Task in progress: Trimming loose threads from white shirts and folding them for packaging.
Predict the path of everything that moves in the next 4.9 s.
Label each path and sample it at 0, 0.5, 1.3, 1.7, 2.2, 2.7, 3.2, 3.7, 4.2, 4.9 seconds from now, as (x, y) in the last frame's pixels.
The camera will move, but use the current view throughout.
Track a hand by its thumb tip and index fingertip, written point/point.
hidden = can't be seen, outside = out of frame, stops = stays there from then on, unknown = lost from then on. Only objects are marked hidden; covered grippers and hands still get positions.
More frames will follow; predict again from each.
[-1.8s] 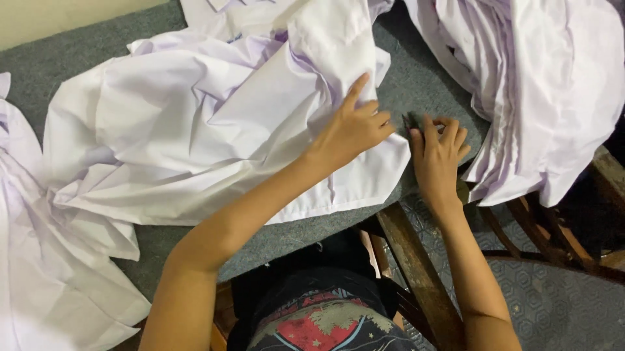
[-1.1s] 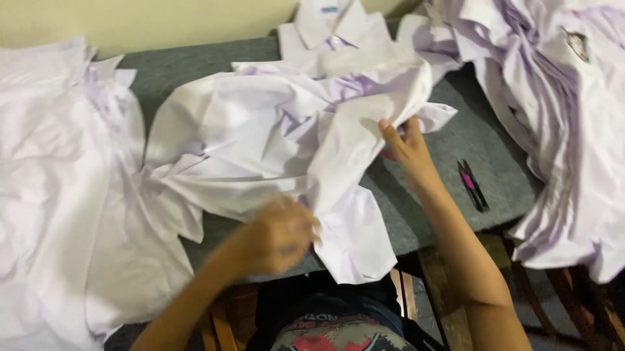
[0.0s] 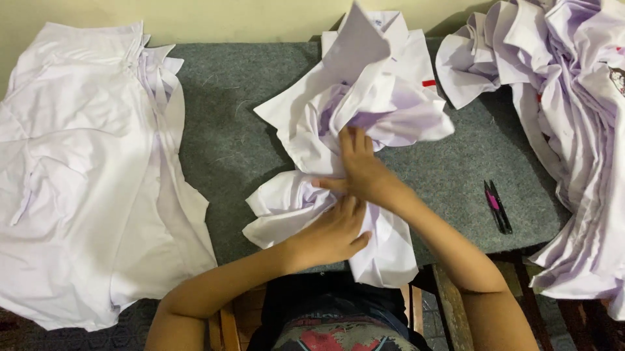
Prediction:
white short-sleeved shirt with pocket badge: (342, 156) (363, 170) (373, 133) (391, 131) (385, 159) (373, 161) (367, 162) (376, 164) stops
left hand: (368, 236)/(365, 198) (300, 126)/(335, 112) (241, 69)/(247, 62) (251, 120)/(274, 113) (282, 202)/(272, 191) (253, 217)/(278, 207) (286, 201)/(286, 199) (271, 204)/(269, 207) (288, 219)/(280, 217) (298, 215)/(288, 214)
right hand: (324, 182)/(343, 126) (366, 160)/(347, 136) (517, 122)/(495, 83) (554, 72)/(552, 89) (497, 162)/(492, 157) (419, 174)/(415, 157) (303, 175)/(297, 169) (306, 210)/(299, 198) (307, 210)/(308, 207) (305, 214)/(304, 210)

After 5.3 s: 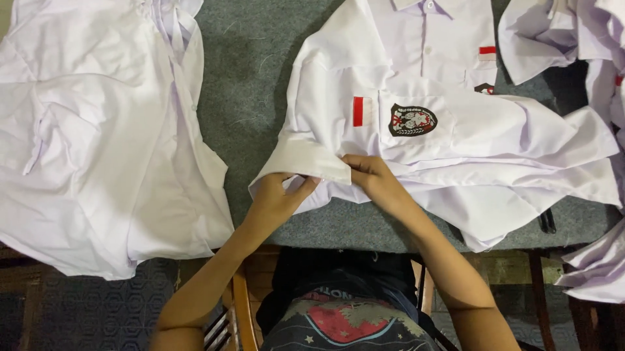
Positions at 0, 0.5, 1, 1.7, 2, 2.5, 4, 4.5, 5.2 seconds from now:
white short-sleeved shirt with pocket badge: (415, 144) (414, 140) (417, 140) (419, 129) (437, 113) (445, 118) (431, 128) (433, 130) (441, 132)
left hand: (316, 180)/(309, 180) (313, 175)/(293, 194) (323, 188)/(312, 200) (343, 188)/(329, 209) (348, 154)/(355, 153) (344, 142)/(367, 98) (363, 120)/(356, 134) (360, 126)/(357, 137) (368, 219)/(364, 144)
right hand: (335, 170)/(325, 174) (329, 177)/(323, 172) (325, 178)/(324, 174) (346, 169)/(349, 153) (362, 140)/(369, 122) (365, 147)/(373, 124) (372, 146)/(365, 130) (373, 150)/(370, 135) (372, 153)/(369, 151)

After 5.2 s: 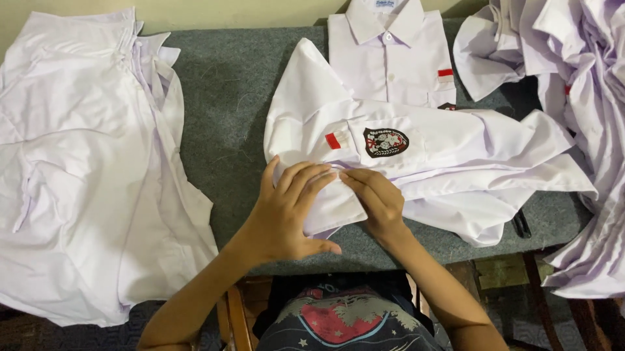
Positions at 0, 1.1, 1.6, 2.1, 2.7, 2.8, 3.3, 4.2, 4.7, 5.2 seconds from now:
white short-sleeved shirt with pocket badge: (402, 159) (404, 161) (403, 162) (399, 164) (388, 165) (386, 166) (372, 168) stops
left hand: (344, 247)/(334, 175) (322, 206)/(318, 205) (316, 203)/(309, 203) (315, 211)/(306, 215) (248, 179)/(249, 190) (238, 175)/(238, 187) (292, 213)/(283, 213) (274, 169)/(276, 181) (281, 177)/(280, 185) (277, 188)/(276, 191)
right hand: (342, 183)/(339, 181) (323, 197)/(325, 202) (322, 204)/(320, 195) (316, 217)/(318, 215) (302, 204)/(302, 205) (298, 204)/(298, 203) (290, 202)/(287, 204) (283, 184)/(290, 188) (287, 195)/(291, 195) (279, 192)/(288, 196)

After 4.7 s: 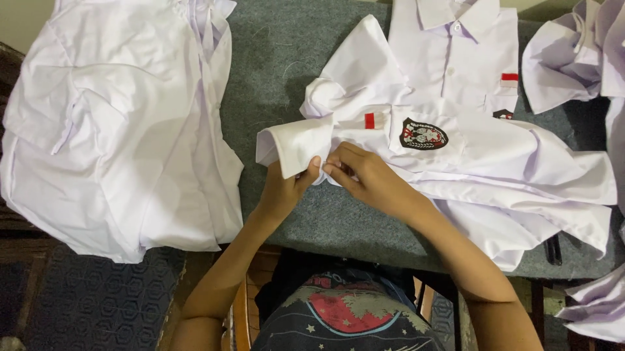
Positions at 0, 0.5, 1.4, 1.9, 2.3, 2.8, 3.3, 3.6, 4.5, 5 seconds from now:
left hand: (326, 151)/(321, 160) (320, 162)/(315, 165) (314, 162)/(313, 150) (324, 164)/(317, 139) (320, 161)/(307, 141) (318, 161)/(297, 132) (313, 154)/(301, 170) (312, 155)/(306, 164) (308, 186)/(293, 167) (299, 179)/(292, 156)
right hand: (327, 171)/(330, 172) (320, 166)/(328, 172) (320, 166)/(321, 170) (325, 167)/(325, 166) (325, 162)/(328, 163) (328, 165)/(328, 164) (322, 176)/(322, 171) (320, 176)/(320, 172) (323, 175)/(323, 160) (356, 181)/(359, 177)

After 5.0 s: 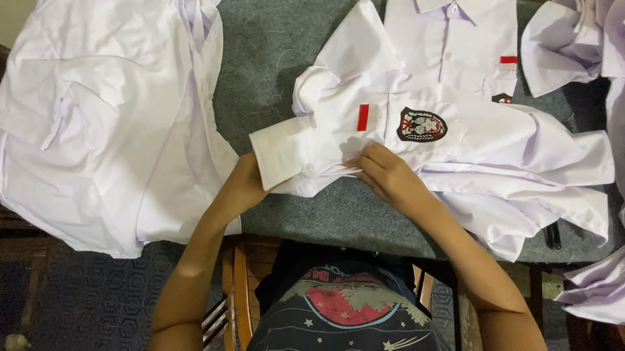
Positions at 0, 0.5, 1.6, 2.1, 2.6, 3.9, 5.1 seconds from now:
white short-sleeved shirt with pocket badge: (423, 148) (421, 150) (420, 151) (432, 147) (438, 131) (419, 136) (388, 138)
left hand: (295, 171)/(287, 148) (288, 175)/(286, 156) (238, 192)/(242, 200) (306, 188)/(278, 135) (303, 88)/(310, 77) (325, 83)/(323, 71) (324, 156)/(324, 151)
right hand: (353, 172)/(355, 168) (344, 186)/(350, 176) (433, 163)/(417, 161) (422, 110)/(435, 87) (464, 52)/(485, 40) (525, 141)/(545, 128) (388, 190)/(378, 180)

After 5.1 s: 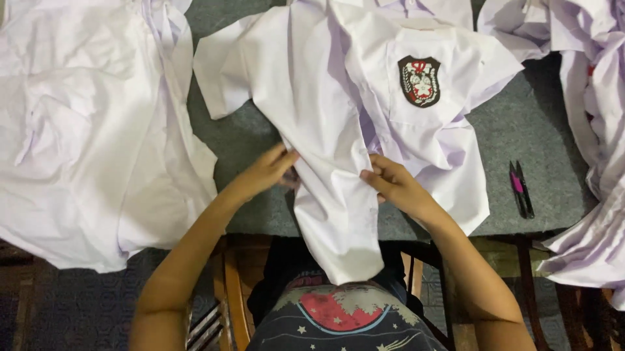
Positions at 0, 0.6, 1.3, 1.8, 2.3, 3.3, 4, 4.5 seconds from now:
white short-sleeved shirt with pocket badge: (356, 122) (335, 131) (343, 130) (345, 134) (343, 142) (342, 146) (352, 130) (352, 141)
left hand: (298, 146)/(299, 143) (236, 137)/(207, 126) (358, 201)/(359, 194) (388, 248)/(377, 219) (395, 271)/(388, 268) (272, 67)/(264, 46) (284, 31)/(265, 23) (388, 90)/(402, 85)
right hand: (362, 172)/(353, 164) (376, 194)/(374, 187) (402, 178)/(405, 175) (407, 166)/(401, 170) (399, 174)/(391, 176) (445, 88)/(426, 109) (487, 62)/(493, 46) (442, 137)/(443, 127)

